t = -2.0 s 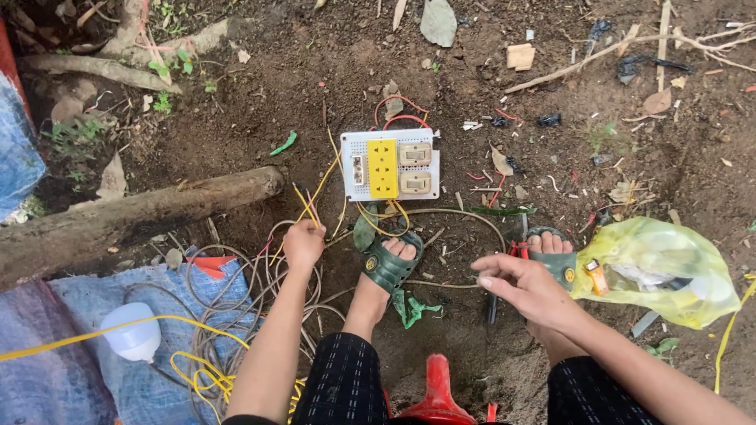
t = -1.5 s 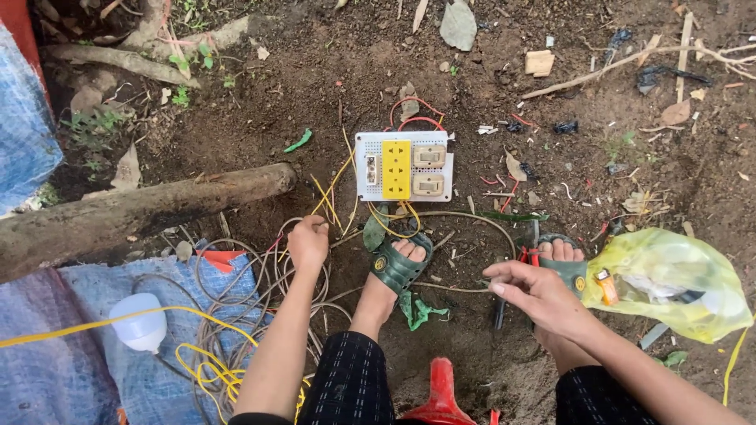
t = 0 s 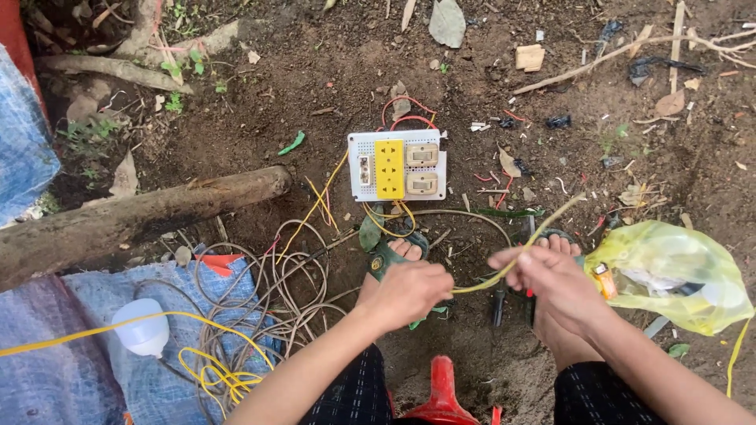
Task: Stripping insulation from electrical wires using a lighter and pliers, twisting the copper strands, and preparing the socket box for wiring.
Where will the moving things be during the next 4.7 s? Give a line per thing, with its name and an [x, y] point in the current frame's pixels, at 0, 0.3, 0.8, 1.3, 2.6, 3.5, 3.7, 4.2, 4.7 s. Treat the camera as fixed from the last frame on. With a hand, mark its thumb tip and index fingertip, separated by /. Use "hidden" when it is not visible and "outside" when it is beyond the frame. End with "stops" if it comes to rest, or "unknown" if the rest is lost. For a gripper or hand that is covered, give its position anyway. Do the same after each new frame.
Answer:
short yellow wire piece: [522, 249] [521, 254] [495, 295] [496, 267] [474, 297] [466, 298] [471, 304] [385, 273] [452, 295]
left hand: [452, 285]/[441, 282] [428, 277]/[421, 277] [424, 276]/[413, 272] [398, 238]/[414, 237] [423, 258]/[439, 244] [460, 305]/[479, 265] [458, 308]/[469, 315] [450, 308]/[453, 306] [448, 267]/[460, 266]
right hand: [523, 254]/[498, 251] [563, 237]/[542, 243] [534, 256]/[513, 263] [550, 249]/[530, 245] [517, 265]/[496, 268] [493, 296]/[475, 278] [494, 308]/[484, 292] [484, 311]/[483, 322] [471, 324]/[459, 330]

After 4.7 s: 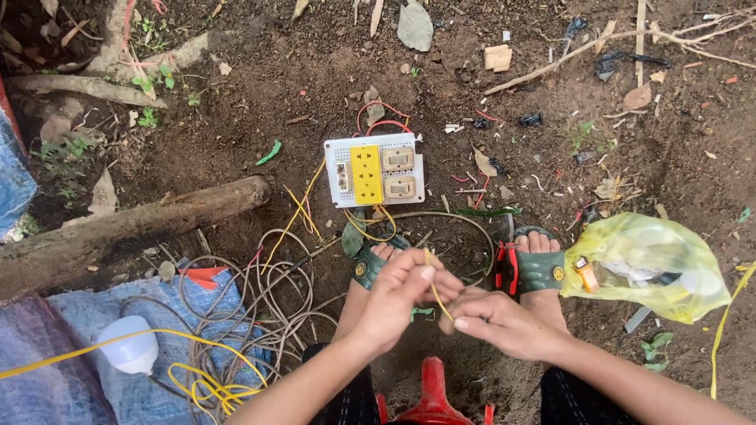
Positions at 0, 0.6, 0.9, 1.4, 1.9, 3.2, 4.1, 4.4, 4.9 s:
white socket box with yellow outlet and wiring: [373, 171] [373, 171] [373, 171] [375, 168] [384, 155] [375, 143] [408, 189] stops
short yellow wire piece: [436, 295] [422, 277] [423, 266] [464, 191] [502, 170] [543, 164] [531, 161] [484, 176] [426, 336]
left hand: [429, 268]/[441, 267] [411, 262]/[422, 256] [382, 237]/[391, 223] [397, 185]/[398, 176] [385, 199]/[366, 168] [368, 181]/[348, 157] [389, 264]/[392, 247] [380, 256]/[386, 244] [405, 335]/[410, 332]
right hand: [458, 323]/[447, 330] [469, 302]/[461, 313] [478, 291]/[463, 294] [509, 262]/[488, 259] [529, 254]/[508, 248] [531, 253]/[520, 244] [522, 258]/[510, 246] [517, 265]/[500, 251] [444, 339]/[443, 334]

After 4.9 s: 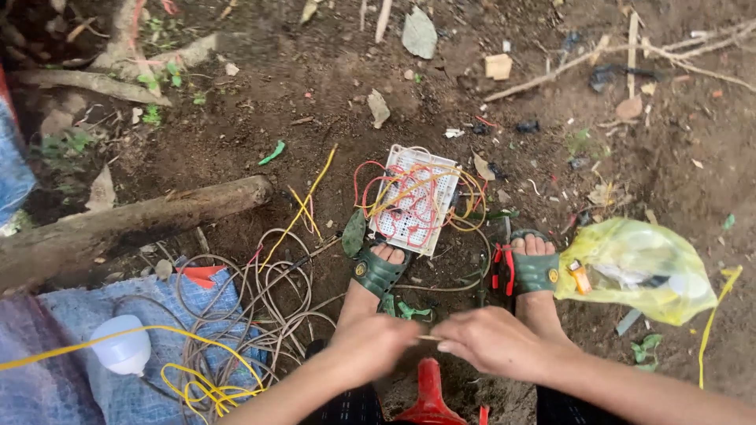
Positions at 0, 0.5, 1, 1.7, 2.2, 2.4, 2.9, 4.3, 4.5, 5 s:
short yellow wire piece: [428, 338] [374, 253] [448, 218] [438, 220] [424, 229] [419, 226] [417, 229] [432, 213] [428, 217] [445, 232]
left hand: [407, 336]/[412, 333] [354, 260]/[373, 261] [417, 231]/[438, 214] [420, 228]/[440, 207] [436, 232]/[444, 221] [429, 231]/[436, 221] [428, 232]/[437, 223] [440, 215]/[449, 210] [441, 217]/[452, 213] [449, 234]/[455, 235]
right hand: [446, 341]/[444, 336] [428, 255]/[426, 251] [470, 233]/[466, 227] [451, 232]/[448, 230] [473, 203]/[469, 196] [454, 184]/[454, 183] [434, 176]/[445, 188] [562, 179]/[553, 170] [462, 213]/[447, 200] [463, 232]/[470, 242]

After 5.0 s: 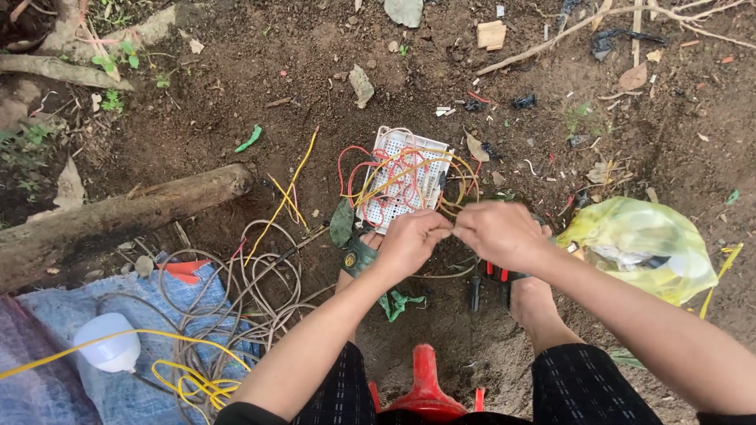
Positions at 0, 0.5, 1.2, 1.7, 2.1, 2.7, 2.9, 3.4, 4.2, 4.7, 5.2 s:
short yellow wire piece: [439, 229] [446, 228] [432, 219] [426, 214] [424, 202] [427, 193] [428, 196] [404, 180] [423, 186] [427, 175] [447, 184]
orange lighter: [575, 262] [575, 262] hidden hidden [573, 265] [596, 256] [571, 230] [541, 266] [570, 268] [493, 203] [483, 183]
left hand: [443, 231]/[450, 232] [443, 231]/[451, 229] [439, 220]/[449, 216] [435, 213]/[446, 211] [432, 203]/[441, 202] [437, 194]/[445, 187] [439, 193]/[448, 188] [416, 181]/[425, 184] [433, 183]/[435, 182] [434, 174]/[445, 174] [451, 188]/[454, 182]
right hand: [459, 227]/[466, 238] [469, 220]/[468, 243] [505, 251]/[521, 242] [528, 246]/[538, 247] [578, 270]/[589, 268] [579, 254]/[590, 248] [560, 231]/[561, 221] [526, 269]/[528, 255] [549, 276]/[552, 265] [490, 167]/[479, 193] [486, 169]/[472, 193]

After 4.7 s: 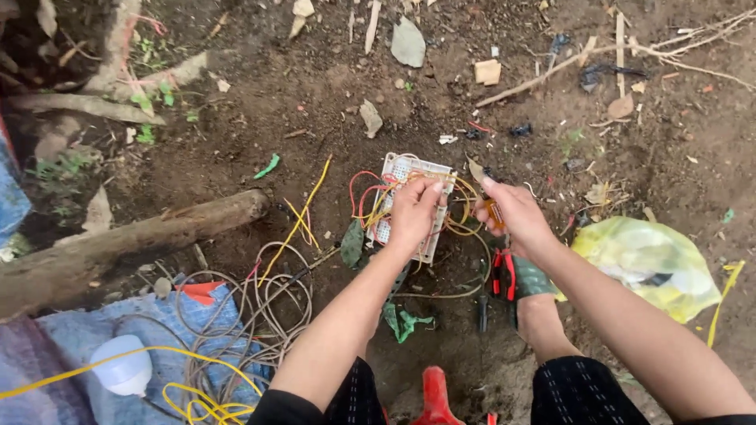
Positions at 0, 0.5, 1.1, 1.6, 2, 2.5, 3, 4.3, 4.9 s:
short yellow wire piece: [430, 187] [448, 196] [453, 201] [453, 200] [451, 201] [452, 203] [453, 203] [445, 205] [437, 200]
orange lighter: [493, 210] [486, 188] [479, 191] [477, 191] [476, 191] [477, 191] [479, 192] [581, 255] [594, 254]
left hand: [436, 186]/[446, 186] [452, 199]/[454, 194] [457, 206]/[459, 204] [456, 205]/[458, 201] [454, 206]/[447, 192] [455, 205]/[439, 188] [454, 205]/[437, 187] [453, 209]/[452, 205] [442, 201]/[448, 200]
right hand: [487, 179]/[479, 204] [484, 180]/[471, 204] [480, 185]/[471, 208] [479, 187]/[469, 204] [478, 187]/[469, 202] [478, 189]/[469, 207] [477, 189]/[470, 207] [561, 252]/[563, 247] [506, 262]/[517, 254]

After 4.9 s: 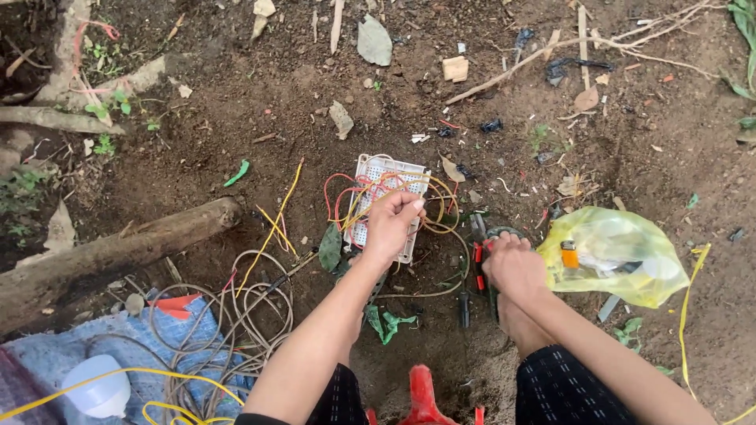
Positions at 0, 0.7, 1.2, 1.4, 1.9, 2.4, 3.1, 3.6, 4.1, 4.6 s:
short yellow wire piece: [413, 203] [413, 205] [412, 206] [416, 210] [416, 208] [402, 200] [417, 201] [418, 209] [419, 211] [414, 220]
red and black pliers: [481, 247] [537, 240] [501, 234] [474, 234] [479, 240] [436, 230] [438, 223] [464, 221] [457, 221] [451, 230]
left hand: [419, 203]/[424, 202] [414, 205]/[422, 211] [418, 211]/[425, 218] [422, 214]/[429, 221] [418, 210]/[426, 217] [396, 199]/[405, 199] [413, 198]/[423, 203] [419, 208]/[427, 214] [419, 211]/[427, 217] [422, 223]/[427, 229]
right hand: [492, 258]/[502, 248] [535, 281]/[518, 244] [506, 287]/[486, 254] [485, 281]/[458, 246] [489, 281]/[474, 269] [447, 246]/[456, 233] [435, 235]/[422, 228] [456, 269]/[453, 250] [468, 265]/[455, 228] [461, 267]/[445, 234]

